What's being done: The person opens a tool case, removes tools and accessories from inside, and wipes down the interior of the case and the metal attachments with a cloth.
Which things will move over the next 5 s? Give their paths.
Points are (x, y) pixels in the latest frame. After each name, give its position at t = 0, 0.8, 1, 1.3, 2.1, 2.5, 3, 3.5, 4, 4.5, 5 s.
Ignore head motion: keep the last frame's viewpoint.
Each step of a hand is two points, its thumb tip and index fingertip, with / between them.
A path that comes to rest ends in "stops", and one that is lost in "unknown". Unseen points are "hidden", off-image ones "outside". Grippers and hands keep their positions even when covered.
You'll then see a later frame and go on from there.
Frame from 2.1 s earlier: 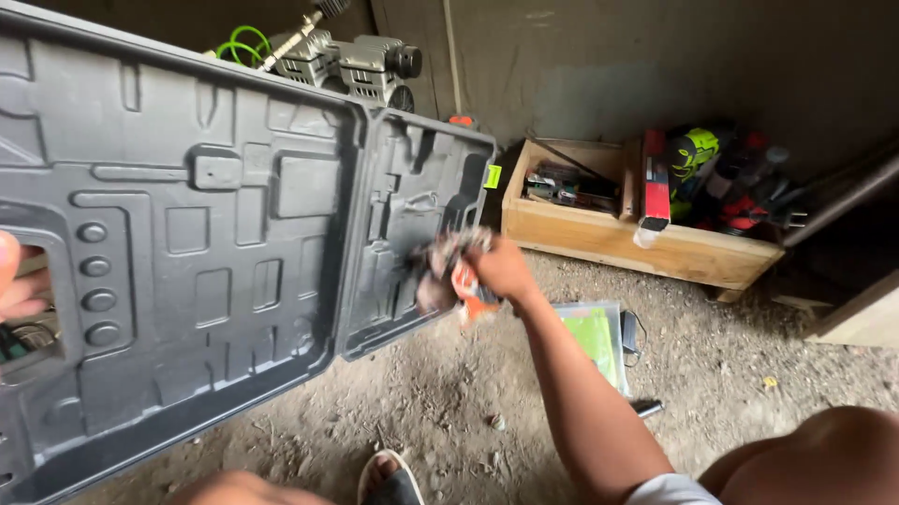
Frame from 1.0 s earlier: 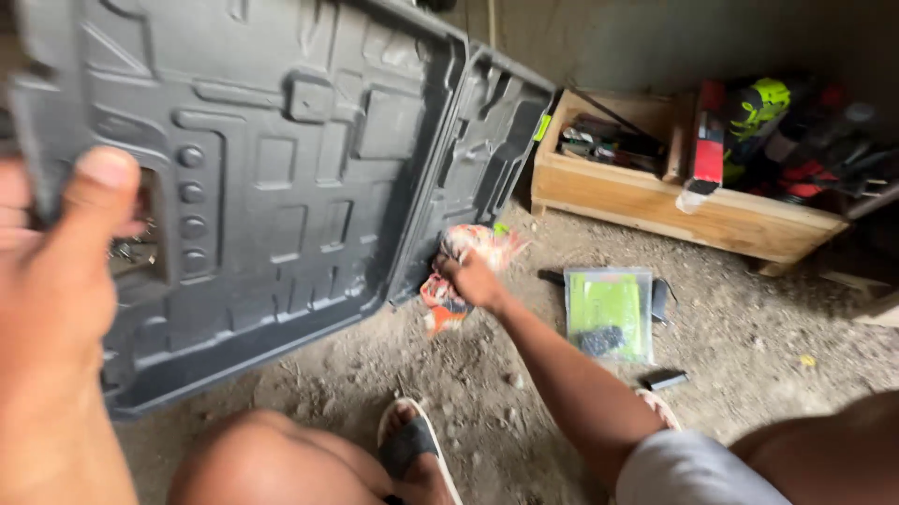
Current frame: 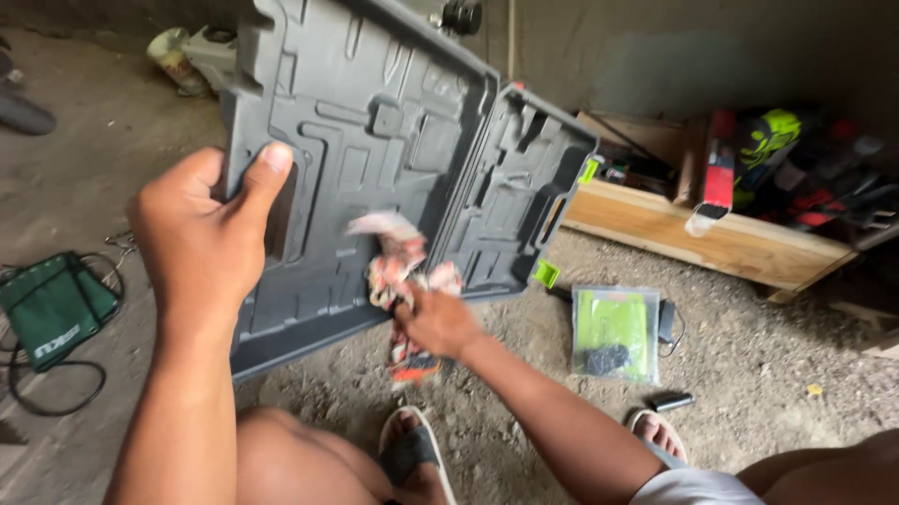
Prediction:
black plastic tool case: (428, 196) (414, 185) (411, 184) (425, 192) (411, 235) (402, 281) (411, 297) (410, 312) stops
orange and white patterned cloth: (405, 281) (487, 234) (505, 255) (526, 262) (528, 319) (525, 378) (509, 397) (519, 359) (478, 312) (462, 341) (408, 370)
left hand: (276, 152)/(254, 195) (249, 164)/(241, 202) (221, 165)/(220, 189) (188, 156)/(193, 156) (203, 143)/(208, 153) (317, 199)/(298, 203) (325, 225)/(306, 221) (303, 268)/(286, 246) (383, 384)/(386, 363) (406, 410)/(410, 359) (411, 377)/(423, 360)
right hand: (404, 308)/(409, 298) (493, 201)/(519, 179) (515, 245)/(533, 226) (565, 235)/(575, 218) (557, 284)/(553, 269) (545, 334)/(554, 336) (529, 352)/(541, 357) (547, 321)/(551, 321) (487, 353)/(490, 319) (463, 368)/(461, 357) (420, 406)/(430, 389)

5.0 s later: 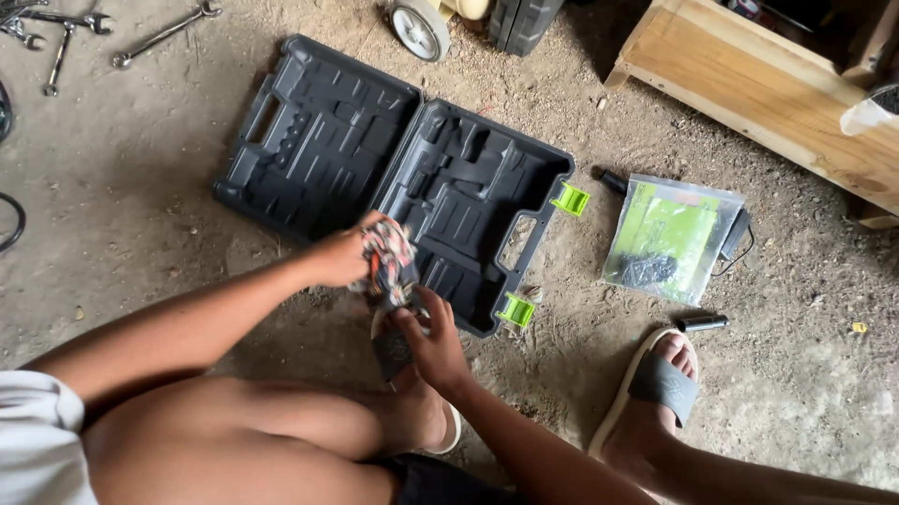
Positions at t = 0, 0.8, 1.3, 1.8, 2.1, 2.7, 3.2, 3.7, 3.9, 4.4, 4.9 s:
orange and white patterned cloth: (388, 261) (429, 295) (450, 287) (431, 288) (436, 278) (425, 293) (417, 285) (437, 277) (439, 279) (514, 190) (521, 175)
left hand: (392, 266)/(407, 246) (401, 281)/(401, 259) (371, 294)/(369, 296) (406, 327)/(424, 264) (438, 293)/(448, 257) (415, 279)/(421, 249) (425, 273)/(425, 264) (433, 285)/(444, 255) (435, 267)/(448, 253) (425, 303)/(398, 312) (402, 271)/(389, 286)
right hand: (402, 310)/(415, 286) (453, 295)/(450, 290) (494, 286)/(483, 290) (462, 282)/(448, 282) (442, 295)/(440, 285) (455, 295)/(445, 285) (423, 310)/(431, 282) (430, 298)/(437, 287) (436, 302)/(443, 282) (492, 229)/(512, 179) (495, 256)/(518, 218)

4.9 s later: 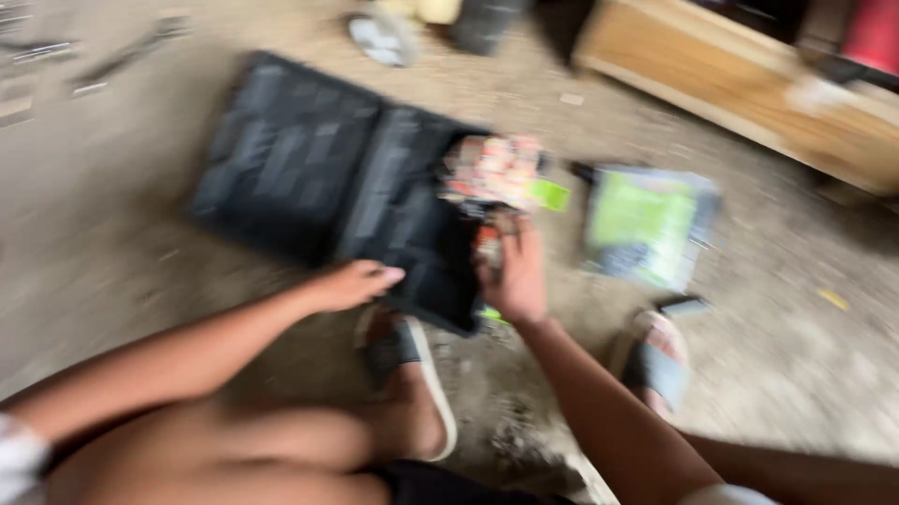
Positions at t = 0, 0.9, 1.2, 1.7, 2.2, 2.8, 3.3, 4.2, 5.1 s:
orange and white patterned cloth: (494, 178) (494, 178) (494, 178) (494, 178) (494, 178) (494, 178) (494, 178) (523, 172) (622, 220)
clear plastic bag with green manual: (646, 227) (693, 202) (606, 169) (356, 147) (316, 164) (377, 187) stops
black deep socket: (681, 306) (681, 306) (681, 306) (681, 306) (681, 306) (712, 300) (738, 296) (491, 183) (676, 113)
left hand: (399, 274)/(386, 289) (419, 203)/(406, 193) (474, 193)/(467, 202) (348, 188)/(336, 161) (306, 199)/(283, 157) (404, 201)/(414, 171) (567, 210)/(566, 183) (465, 172)/(485, 164) (636, 133)/(639, 109)
right hand: (489, 256)/(510, 218) (716, 219)/(720, 220) (633, 205)/(634, 208) (463, 269)/(459, 266) (496, 256)/(496, 258) (672, 272)/(697, 280) (705, 302)/(741, 310) (529, 183)/(540, 145) (664, 163)/(647, 137)

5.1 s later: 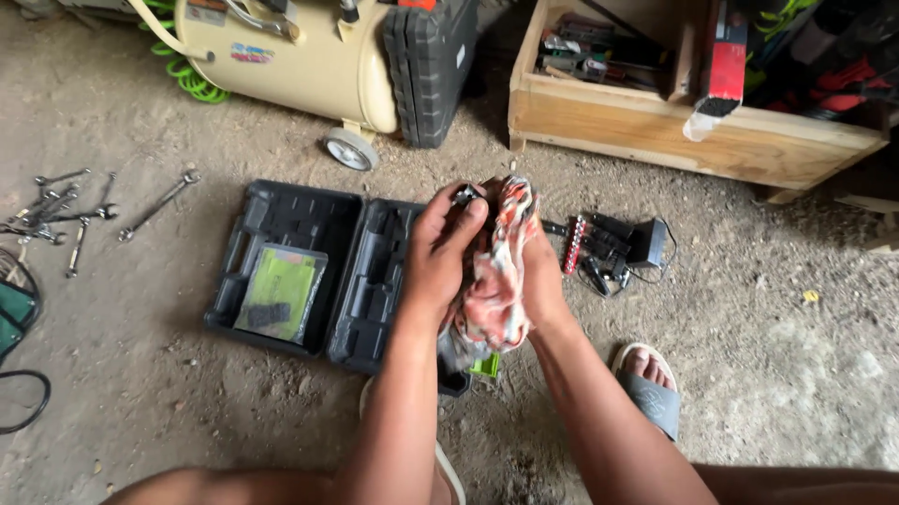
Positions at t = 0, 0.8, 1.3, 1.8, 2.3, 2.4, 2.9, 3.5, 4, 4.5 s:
orange and white patterned cloth: (499, 274) (494, 282) (532, 246) (485, 269) (476, 300) (456, 289) (448, 262) (493, 257) (451, 362) (420, 365)
black deep socket: (466, 198) (478, 197) (441, 198) (433, 204) (427, 210) (425, 211) (417, 216) (404, 225) hidden hidden
left hand: (475, 208)/(479, 188) (476, 194)/(491, 184) (411, 178)/(447, 174) (453, 187)/(455, 227) (457, 191)/(449, 221) (452, 186)/(452, 220) (446, 183)/(447, 208) (384, 159)/(384, 158) (430, 233)/(417, 238) (424, 206)/(410, 218)
right hand: (514, 223)/(503, 204) (528, 223)/(500, 202) (542, 197)/(550, 179) (488, 235)/(505, 204) (496, 225)/(484, 225) (474, 244)/(481, 235) (476, 236)/(475, 223) (517, 209)/(479, 211) (413, 302)/(392, 301) (390, 294)/(394, 304)

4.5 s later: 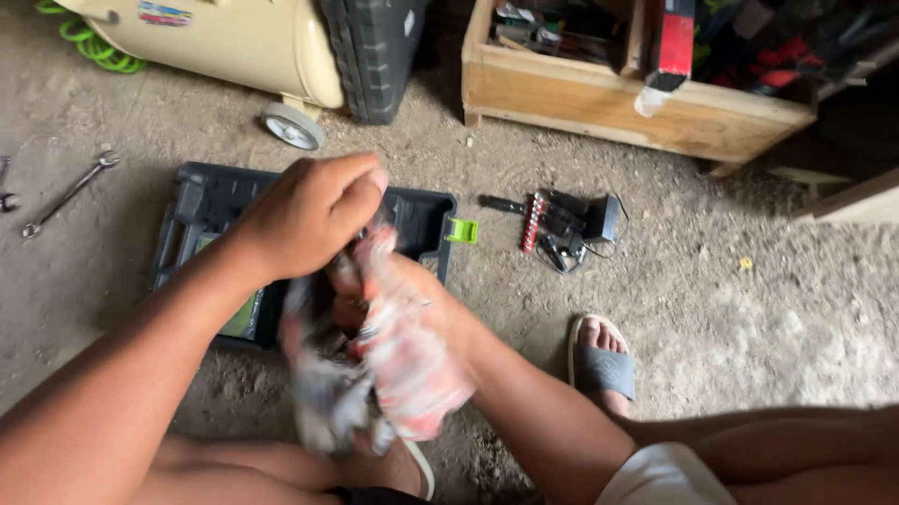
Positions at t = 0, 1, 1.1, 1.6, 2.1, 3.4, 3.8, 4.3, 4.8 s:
orange and white patterned cloth: (386, 351) (366, 297) (352, 299) (391, 296) (396, 307) (383, 292) (448, 257) (417, 273) (373, 265)
black deep socket: hidden (309, 197) (328, 194) (366, 195) (375, 203) hidden (297, 191) (331, 220) (334, 220)
left hand: (380, 183)/(366, 197) (275, 115)/(288, 156) (296, 125)/(307, 166) (350, 121)/(333, 164) (427, 199)/(390, 194) (353, 198)/(339, 190) (351, 195)/(303, 212) (389, 249)/(340, 240) (363, 247)/(352, 226)
right hand: (350, 279)/(356, 289) (372, 237)/(359, 221) (353, 249)/(341, 230) (427, 215)/(411, 199) (418, 220)/(409, 205) (379, 260)/(358, 241) (469, 197)/(437, 184) (441, 213)/(407, 186) (372, 262)/(375, 225)

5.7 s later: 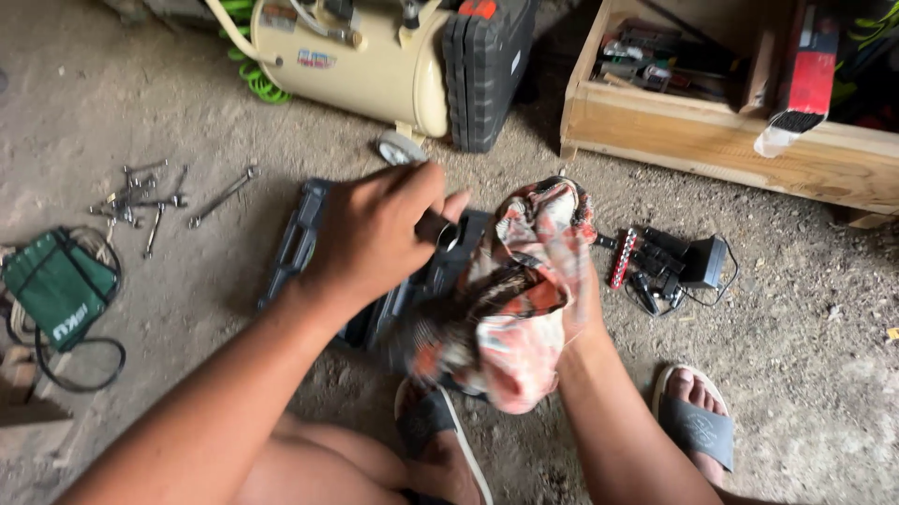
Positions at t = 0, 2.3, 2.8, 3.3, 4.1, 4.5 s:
orange and white patterned cloth: (517, 295) hidden hidden (328, 239) (498, 260) (556, 281)
black deep socket: (438, 230) (397, 341) (388, 325) (390, 338) hidden hidden
right hand: (538, 216)/(522, 204) (404, 343)/(410, 328) (390, 325)/(396, 312) (402, 353)/(402, 315) (508, 217)/(521, 177) (562, 241)/(552, 229)

